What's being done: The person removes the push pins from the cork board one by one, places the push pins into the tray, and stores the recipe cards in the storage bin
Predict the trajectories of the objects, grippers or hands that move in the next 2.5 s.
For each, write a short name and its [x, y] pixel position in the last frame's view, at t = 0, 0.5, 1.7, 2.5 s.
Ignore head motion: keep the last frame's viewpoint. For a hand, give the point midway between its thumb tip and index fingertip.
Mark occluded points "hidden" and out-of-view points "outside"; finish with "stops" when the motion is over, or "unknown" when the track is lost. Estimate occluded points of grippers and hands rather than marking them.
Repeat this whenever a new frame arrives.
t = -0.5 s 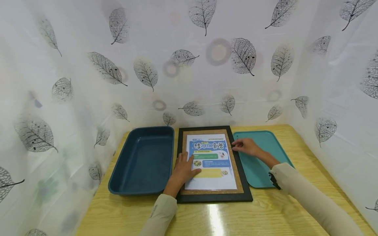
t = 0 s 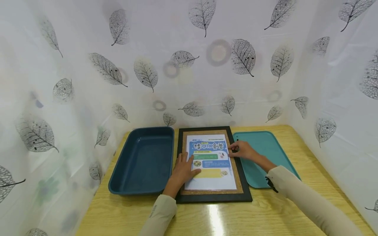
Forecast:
colorful printed recipe card: [209, 161] [209, 162] [210, 158] [161, 146]
left hand: [196, 163] [189, 161] [187, 154] [136, 144]

